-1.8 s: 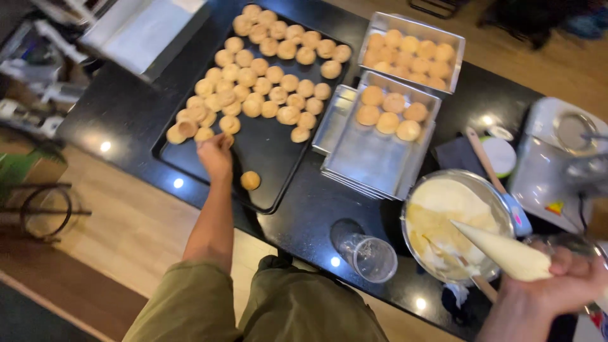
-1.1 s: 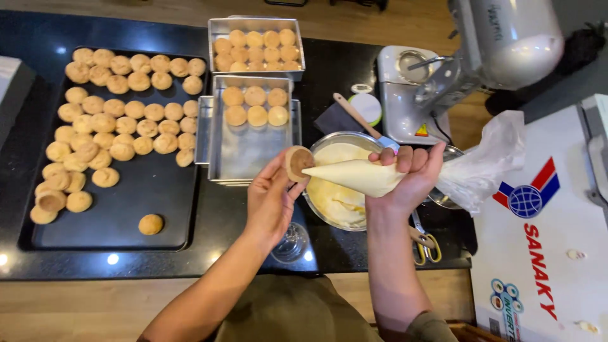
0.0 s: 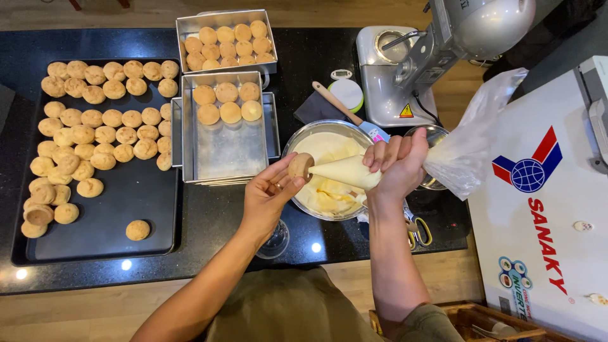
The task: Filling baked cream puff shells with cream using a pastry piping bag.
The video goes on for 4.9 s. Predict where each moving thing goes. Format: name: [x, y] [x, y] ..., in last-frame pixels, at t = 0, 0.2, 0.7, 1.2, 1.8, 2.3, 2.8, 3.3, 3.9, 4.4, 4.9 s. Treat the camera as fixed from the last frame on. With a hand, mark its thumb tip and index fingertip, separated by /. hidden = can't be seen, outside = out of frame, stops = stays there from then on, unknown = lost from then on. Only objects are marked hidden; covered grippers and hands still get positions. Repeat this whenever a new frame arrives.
plastic piping bag of cream: [366, 171] [368, 173] [366, 176] [363, 179] [374, 183] [401, 194] [429, 213] [414, 202] [401, 178] [369, 173] [340, 172]
golden cream puff shell: [301, 167] [305, 168] [310, 170] [310, 173] [315, 176] [324, 181] [279, 137] [255, 133] [238, 131] stops
golden cream puff shell: [138, 230] [138, 230] [138, 230] [138, 230] [138, 230] [138, 230] [138, 230] [138, 230] [143, 226] [136, 227] [241, 166]
left hand: [301, 183]/[297, 154] [306, 182]/[302, 155] [311, 185]/[307, 159] [312, 187]/[307, 161] [316, 189]/[311, 165] [326, 191]/[323, 172] [286, 150]/[278, 126] [255, 147]/[252, 122] [141, 222]/[131, 221] [133, 222]/[129, 222] [226, 175]/[218, 151]
right hand: [426, 129]/[404, 168] [430, 134]/[405, 167] [422, 136]/[402, 171] [417, 139]/[400, 172] [429, 146]/[410, 175] [461, 168]/[440, 192] [498, 197]/[470, 216] [477, 181]/[453, 202] [449, 151]/[435, 170] [416, 147]/[400, 167] [406, 131]/[382, 162]

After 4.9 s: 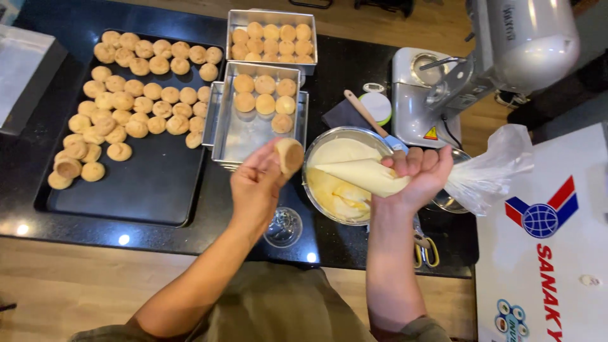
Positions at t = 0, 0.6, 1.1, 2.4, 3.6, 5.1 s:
plastic piping bag of cream: [382, 178] [385, 185] [374, 188] [362, 191] [395, 185] [407, 219]
golden cream puff shell: [290, 156] [321, 171] [323, 175] [323, 180] [355, 171] [323, 154]
left hand: [278, 161]/[273, 138] [323, 186]/[320, 156] [325, 189]/[323, 161] [326, 194]/[325, 167] [356, 181]/[356, 161] [324, 166]/[329, 143]
right hand: [453, 150]/[426, 174] [483, 160]/[436, 190] [457, 157]/[421, 187] [427, 156]/[396, 175] [468, 168]/[430, 184] [470, 208]/[436, 220]

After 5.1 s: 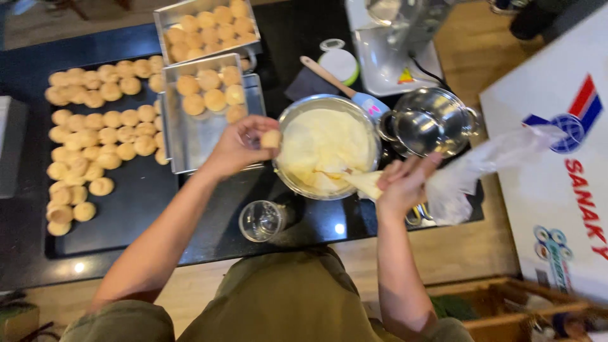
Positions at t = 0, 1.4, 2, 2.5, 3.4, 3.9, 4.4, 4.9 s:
plastic piping bag of cream: [375, 184] [306, 95] [325, 122] [383, 202] [377, 227] [381, 218] [380, 222] [370, 227]
golden cream puff shell: [271, 140] [211, 118] stops
clear plastic jar: [262, 220] [262, 220] [262, 220] [262, 220] [231, 219] [243, 228] [242, 234] [242, 237]
left hand: [275, 152]/[275, 126] [321, 96]/[342, 93] [348, 129]/[359, 114] [222, 194]/[218, 185] [254, 234]/[221, 201] [258, 255]/[210, 210] [261, 259]/[211, 216] [273, 255]/[219, 217]
right hand: [438, 157]/[407, 178] [311, 129]/[304, 120] [312, 149]/[314, 132] [374, 175]/[351, 185] [384, 208]/[356, 219] [383, 197]/[354, 210] [385, 200]/[352, 215] [376, 206]/[342, 223]

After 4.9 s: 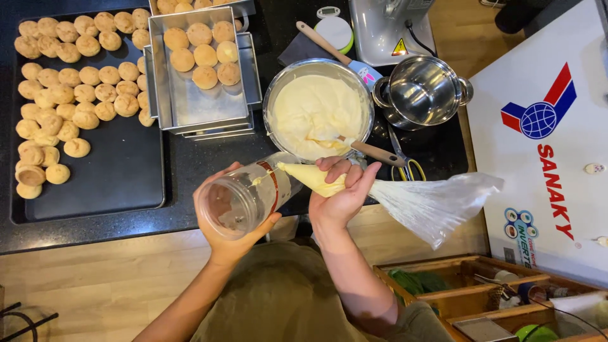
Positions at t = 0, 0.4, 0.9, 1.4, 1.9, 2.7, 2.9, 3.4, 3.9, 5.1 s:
plastic piping bag of cream: [375, 190] [368, 189] [387, 178] [382, 154] [421, 149] [384, 149] [381, 160] [329, 130] [385, 99] [369, 90]
golden cream puff shell: [77, 147] [77, 147] [77, 147] [77, 147] [77, 147] [80, 144] [85, 147] [138, 122] [285, 104] [278, 121]
clear plastic jar: [247, 195] [245, 193] [234, 189] [209, 193] [222, 180] stops
left hand: [278, 216]/[221, 174] [281, 212]/[223, 172] [264, 202]/[211, 169] [234, 210]/[186, 177] [243, 195]/[204, 165] [92, 149]/[81, 138] [85, 144]/[77, 143] [142, 128]/[140, 120] [273, 116]/[276, 93] [285, 137]/[277, 111]
right hand: [382, 169]/[347, 187] [374, 165]/[341, 189] [388, 148]/[359, 167] [336, 156]/[339, 167] [429, 126]/[397, 146] [428, 137]/[400, 156] [414, 138]/[385, 160] [362, 92]/[330, 131] [413, 63]/[381, 106] [364, 58]/[352, 101]

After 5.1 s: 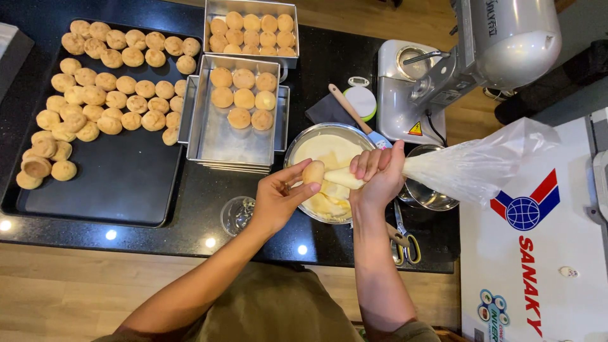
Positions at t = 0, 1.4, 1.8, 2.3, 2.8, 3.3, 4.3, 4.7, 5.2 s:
plastic piping bag of cream: [404, 169] [415, 173] [424, 175] [454, 192] [441, 209] [439, 161] [233, 160] [234, 205] [235, 212]
golden cream puff shell: [313, 173] [327, 177] [336, 178] [337, 182] [223, 124] [215, 120] [198, 114] stops
left hand: [315, 188]/[311, 161] [323, 182]/[321, 166] [329, 181]/[330, 168] [329, 189]/[333, 169] [228, 137]/[220, 105] [269, 120]/[260, 87] [164, 155]/[182, 128] [225, 216]/[217, 193] [219, 215]/[224, 201]
right hand: [405, 141]/[386, 174] [406, 149]/[388, 174] [411, 152]/[394, 176] [449, 165]/[425, 190] [438, 183]/[417, 208] [397, 149]/[383, 166] [238, 189]/[235, 189] [224, 219]/[228, 201] [258, 233]/[262, 229]

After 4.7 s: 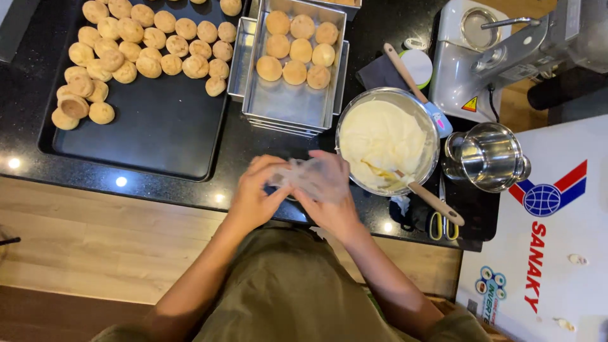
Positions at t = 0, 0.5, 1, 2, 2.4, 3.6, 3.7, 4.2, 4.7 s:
plastic piping bag of cream: [306, 178] [306, 184] [290, 190] [306, 202] [302, 201] [293, 194] [292, 194] [293, 201] [307, 209]
clear plastic jar: [293, 190] [293, 190] [293, 190] [293, 190] [293, 190] [293, 190] [293, 190] [295, 202] [310, 207]
cream-coated spatula with wooden handle: [420, 190] [420, 190] [420, 190] [420, 190] [420, 190] [420, 190] [420, 190] [420, 190] [438, 164]
left hand: [296, 188]/[288, 164] [283, 186]/[288, 171] [300, 211]/[293, 159] [267, 174]/[271, 172] [270, 182]/[271, 170] [266, 166]/[269, 175] [264, 167]/[268, 176] [283, 220]/[273, 183] [306, 223]/[309, 197]
right hand: [293, 191]/[299, 173] [336, 210]/[338, 205] [289, 231]/[292, 224] [359, 233]/[360, 239] [340, 219]/[353, 211] [336, 197]/[331, 192] [336, 196]/[330, 191] [477, 216]/[468, 223] [440, 169]/[473, 183]

